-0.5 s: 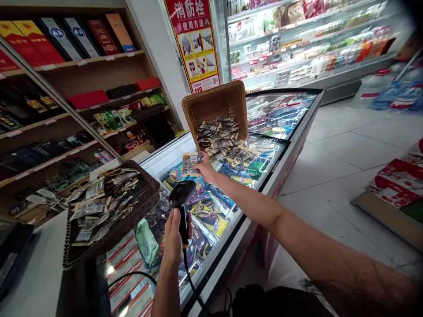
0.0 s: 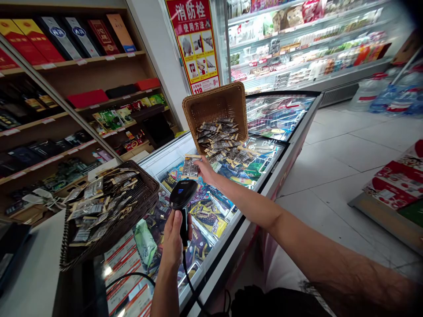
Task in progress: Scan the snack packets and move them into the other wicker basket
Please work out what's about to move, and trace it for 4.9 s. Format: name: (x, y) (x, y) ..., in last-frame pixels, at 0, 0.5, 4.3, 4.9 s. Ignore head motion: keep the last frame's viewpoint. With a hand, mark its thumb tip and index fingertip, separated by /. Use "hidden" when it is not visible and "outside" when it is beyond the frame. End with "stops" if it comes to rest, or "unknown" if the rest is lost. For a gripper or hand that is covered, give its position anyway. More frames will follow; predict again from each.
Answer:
clear gold-edged snack packet: (192, 166) (224, 141) hidden hidden
right hand: (193, 162)/(196, 159) (220, 141)/(226, 136) (208, 155)/(209, 149) (223, 148)/(227, 137)

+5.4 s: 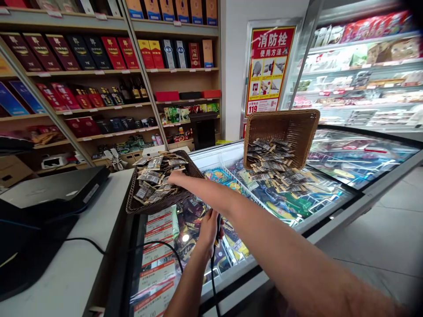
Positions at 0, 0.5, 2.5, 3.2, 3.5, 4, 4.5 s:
black barcode scanner: (217, 220) (219, 209) (228, 201) (217, 222) (215, 235) (222, 205) (230, 201)
clear gold-edged snack packet: (165, 179) hidden (293, 159) hidden hidden hidden hidden
clear gold-edged snack packet: hidden hidden hidden (164, 181) (189, 171) (223, 158) (246, 171)
left hand: (220, 203)/(221, 216) (222, 201)/(222, 215) (229, 202)/(227, 215) (219, 204)/(222, 215) (220, 207)/(224, 214) (223, 201)/(223, 215) (230, 202)/(230, 214)

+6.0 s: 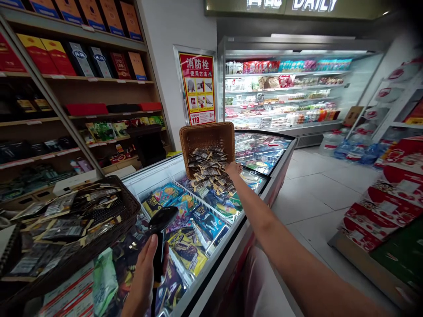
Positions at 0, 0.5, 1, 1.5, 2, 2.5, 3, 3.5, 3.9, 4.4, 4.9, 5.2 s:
black barcode scanner: (161, 232) (154, 246) (158, 268) (155, 238) (164, 231) (166, 232) (165, 231) (163, 232) (152, 236) (149, 241) (154, 235) (154, 235)
clear gold-edged snack packet: hidden (59, 236) (56, 235) (147, 178) (181, 192) (184, 192) (190, 185) hidden hidden hidden hidden hidden
clear gold-edged snack packet: hidden hidden hidden hidden hidden hidden hidden hidden hidden (103, 190) (156, 181) (182, 188)
left hand: (158, 233)/(164, 245) (153, 236)/(161, 251) (157, 240)/(166, 248) (155, 235)/(161, 249) (159, 235)/(168, 248) (163, 236)/(171, 244) (162, 234)/(168, 246) (163, 234)/(167, 246) (153, 234)/(161, 248) (149, 238)/(160, 253) (153, 235)/(161, 250) (151, 234)/(163, 247)
right hand: (228, 164)/(230, 162) (110, 203)/(108, 205) (34, 247)/(63, 229) (156, 186)/(161, 182) (183, 184)/(184, 185) (186, 183)/(188, 184) (192, 178)/(194, 177) (226, 169)/(229, 165) (161, 177)/(157, 174) (115, 191)/(112, 190) (165, 175)/(164, 174) (187, 185)/(188, 180)

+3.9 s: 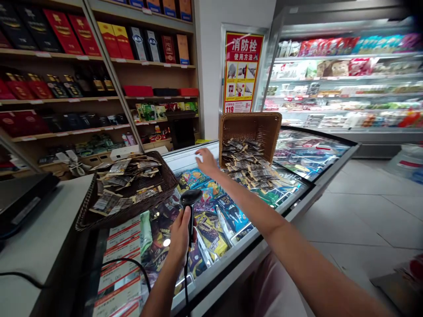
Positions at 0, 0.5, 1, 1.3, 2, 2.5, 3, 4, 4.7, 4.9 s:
black barcode scanner: (190, 207) (186, 211) (191, 207) (192, 206) (201, 207) (200, 208) (199, 207) (187, 208) (190, 206) (195, 205)
clear gold-edged snack packet: hidden (149, 160) (193, 160) (215, 172) (217, 177) (218, 171) (255, 161) hidden hidden hidden
clear gold-edged snack packet: hidden hidden hidden hidden hidden hidden hidden (144, 166) (197, 164) (216, 169)
left hand: (192, 206)/(195, 220) (187, 208)/(193, 224) (192, 207)/(195, 221) (191, 205)/(197, 219) (197, 210)/(204, 227) (198, 208)/(205, 220) (195, 207)/(204, 217) (186, 208)/(194, 224) (189, 204)/(194, 217) (194, 205)/(198, 221)
right hand: (197, 158)/(194, 155) (157, 163)/(155, 162) (202, 157)/(201, 155) (220, 170)/(222, 166) (219, 169)/(222, 169) (221, 168)/(224, 165) (259, 165)/(257, 160) (154, 174)/(149, 164) (200, 165)/(196, 162) (218, 168)/(214, 164)

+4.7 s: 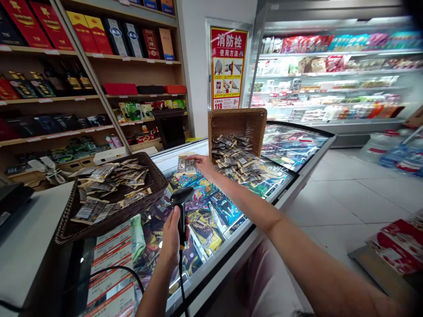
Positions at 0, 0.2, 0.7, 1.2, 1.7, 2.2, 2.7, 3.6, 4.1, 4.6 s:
black barcode scanner: (180, 206) (185, 205) (194, 206) (195, 206) (192, 206) (182, 210) (181, 211) (187, 205) (195, 207) (195, 207)
clear gold-edged snack packet: (186, 164) (206, 167) (205, 168) (211, 172) hidden hidden hidden hidden hidden hidden
clear gold-edged snack packet: hidden hidden hidden hidden hidden (134, 179) (134, 175) (208, 166) (210, 170) (212, 174)
left hand: (179, 205)/(185, 217) (184, 205)/(189, 220) (192, 210)/(195, 221) (195, 209)/(197, 222) (193, 208)/(195, 220) (184, 207)/(188, 221) (182, 207)/(187, 221) (185, 206)/(190, 218) (193, 210)/(196, 225) (194, 208)/(196, 223)
right hand: (189, 164)/(185, 161) (208, 166)/(204, 162) (208, 169)/(210, 159) (213, 171)/(213, 162) (224, 171)/(224, 165) (146, 185)/(145, 182) (130, 183)/(142, 175) (208, 168)/(212, 166) unknown

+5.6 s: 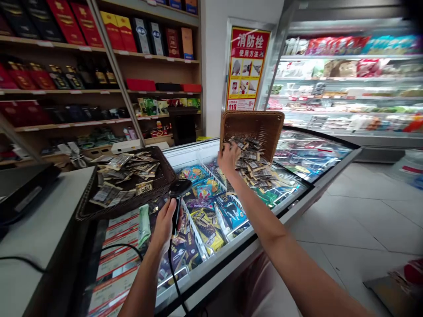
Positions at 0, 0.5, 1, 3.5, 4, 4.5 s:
black barcode scanner: (178, 195) (180, 221) (179, 201) (181, 197) (179, 200) (177, 204)
clear gold-edged snack packet: hidden hidden hidden (100, 200) (123, 182) (143, 166)
left hand: (178, 198)/(181, 208) (182, 203)/(185, 217) (177, 199)/(183, 209) (182, 198)/(182, 207) unknown

